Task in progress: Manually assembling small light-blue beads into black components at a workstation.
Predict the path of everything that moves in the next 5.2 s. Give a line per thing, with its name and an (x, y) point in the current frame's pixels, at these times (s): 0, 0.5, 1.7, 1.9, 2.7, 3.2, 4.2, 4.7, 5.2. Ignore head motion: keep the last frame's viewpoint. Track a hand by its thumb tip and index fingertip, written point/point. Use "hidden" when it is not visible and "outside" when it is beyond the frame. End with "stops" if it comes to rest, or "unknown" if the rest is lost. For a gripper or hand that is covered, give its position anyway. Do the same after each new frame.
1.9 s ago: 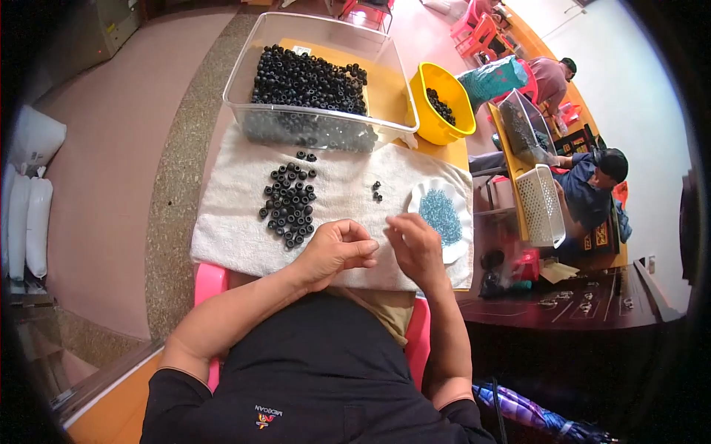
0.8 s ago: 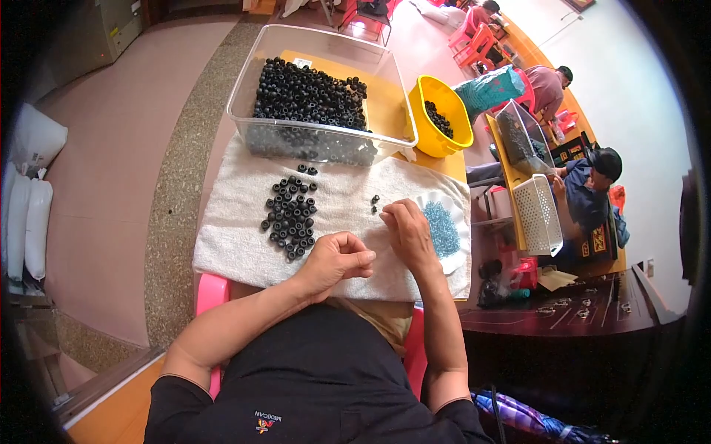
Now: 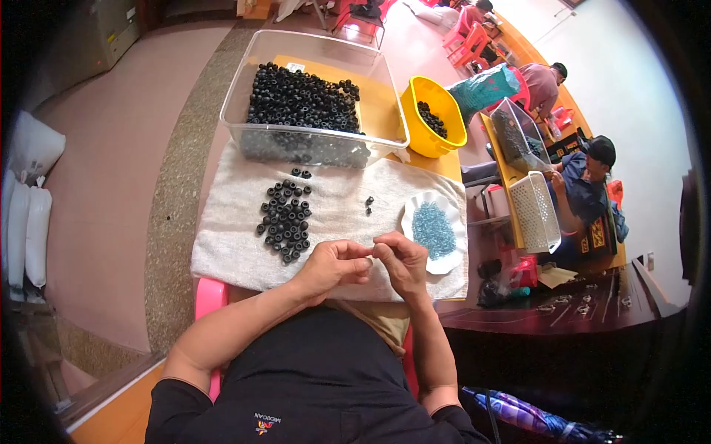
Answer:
black ring-shaped component: (370, 258) (367, 268) (370, 276) stops
left hand: (367, 261)/(369, 255) (365, 269)/(373, 264) (364, 277)/(367, 272) (366, 278)/(368, 272) (364, 279)/(364, 273) stops
right hand: (377, 246)/(375, 243) (367, 256)/(371, 253) (374, 274)/(370, 269) (375, 274)/(372, 269) (372, 274)/(370, 269) (375, 274)/(377, 265) (367, 282)/(379, 266) stops

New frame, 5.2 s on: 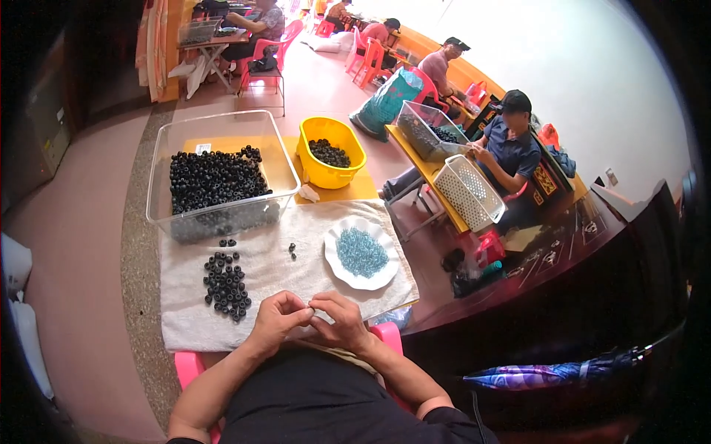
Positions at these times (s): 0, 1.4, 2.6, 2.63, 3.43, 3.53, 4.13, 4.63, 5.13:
black ring-shaped component: (312, 311) (312, 310) (316, 311) (315, 312) (319, 303) (319, 302) (322, 295) (325, 292) (346, 231)
left hand: (308, 311)/(304, 308) (309, 311)/(306, 308) (312, 312)/(308, 311) (312, 312)/(308, 312) (315, 310)/(312, 309) (314, 308)/(310, 307) (304, 298)/(300, 300) stops
right hand: (312, 316)/(314, 303) (314, 316)/(314, 299) (316, 318)/(317, 303) (315, 318)/(317, 304) (317, 316)/(319, 302) (316, 314)/(318, 301) (320, 302)/(323, 294) (321, 296)/(322, 287) (346, 238)/(344, 232)

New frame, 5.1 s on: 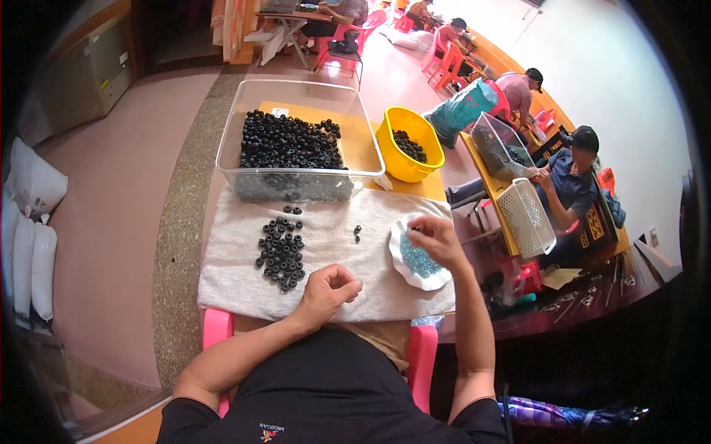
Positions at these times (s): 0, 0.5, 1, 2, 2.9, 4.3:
black ring-shaped component: hidden hidden hidden (325, 247) (354, 275) (360, 287)
left hand: (359, 283)/(353, 286) (360, 284)/(354, 286) (371, 297)/(364, 297) (365, 285)/(358, 286) (354, 279)/(353, 274) (359, 285)/(359, 284)
right hand: (410, 235)/(409, 228) (427, 158)/(429, 150) (351, 249)/(350, 241) (330, 253)/(327, 245) (357, 287)/(359, 274) (367, 292)/(367, 288)

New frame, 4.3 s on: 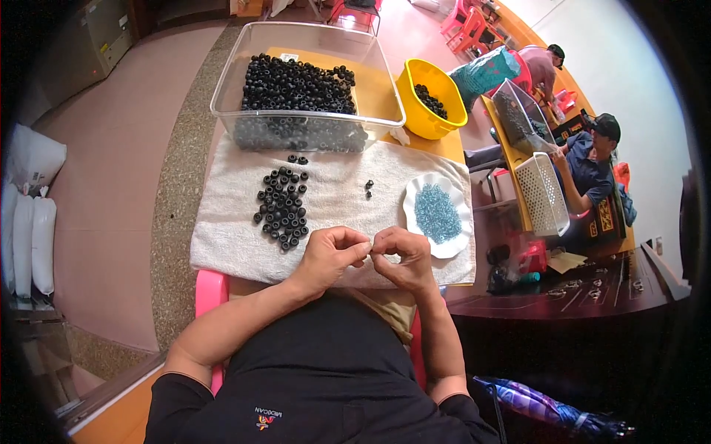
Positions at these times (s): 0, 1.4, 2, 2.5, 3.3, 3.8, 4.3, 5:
small light-blue bead: hidden hidden hidden hidden hidden (428, 240) (432, 240) (393, 250)
left hand: (368, 246)/(368, 244) (358, 233)/(356, 232) (360, 235)/(358, 236) (361, 237)/(359, 237) (360, 237)/(358, 236) (360, 237)/(358, 237) (362, 239)/(362, 237) (371, 250)/(375, 245)
right hand: (376, 255)/(377, 250) (431, 236)/(430, 229) (427, 236)/(424, 232) (426, 234)/(423, 230) (422, 248)/(422, 243) (432, 241)/(430, 235) (434, 239)/(439, 235) (401, 252)/(403, 248)

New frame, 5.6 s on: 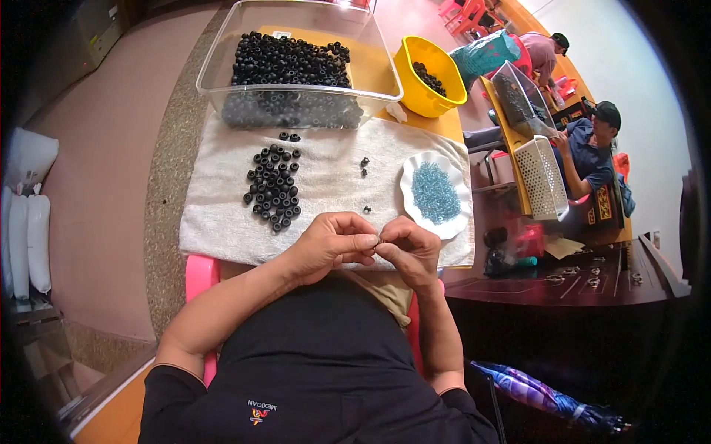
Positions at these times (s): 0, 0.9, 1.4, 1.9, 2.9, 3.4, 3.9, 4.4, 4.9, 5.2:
black ring-shaped component: (378, 241) (376, 245) (378, 237) (373, 232) (375, 238) (376, 245) (372, 236) (371, 227) hidden hidden
left hand: (372, 238)/(376, 235) (370, 243)/(374, 240) (370, 239)/(373, 236) (366, 228)/(368, 226) (368, 234)/(369, 232) (370, 238)/(371, 237) (367, 234)/(369, 233) (365, 228)/(367, 226) (356, 214)/(354, 211) (355, 212)/(352, 210)
right hand: (377, 247)/(383, 241) (379, 249)/(383, 247) (378, 241)/(384, 236) (375, 240)/(382, 239) (378, 240)/(382, 236) (378, 248)/(383, 245) (371, 244)/(375, 237) (370, 237)/(376, 224) (376, 218)/(371, 208) (376, 221)/(371, 213)

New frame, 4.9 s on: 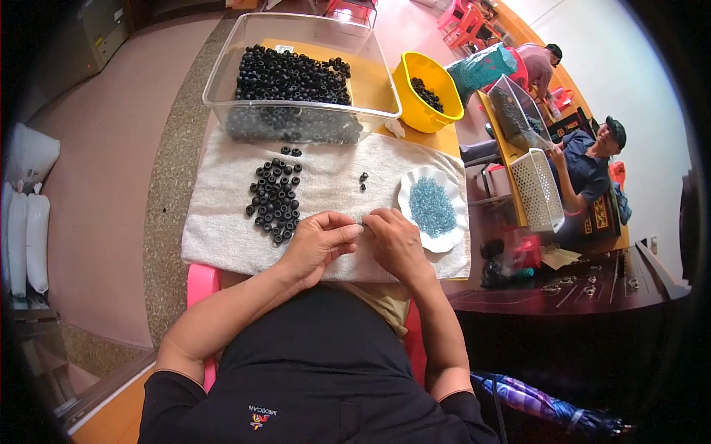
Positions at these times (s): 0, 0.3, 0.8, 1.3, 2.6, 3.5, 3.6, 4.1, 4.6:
right hand: (374, 232)/(369, 221) (374, 234)/(369, 226) (369, 229)/(368, 219) (363, 244)/(365, 238) (364, 241)/(364, 236) (362, 241)/(372, 219) (359, 241)/(370, 218) (358, 242)/(365, 224) (358, 241)/(366, 225)

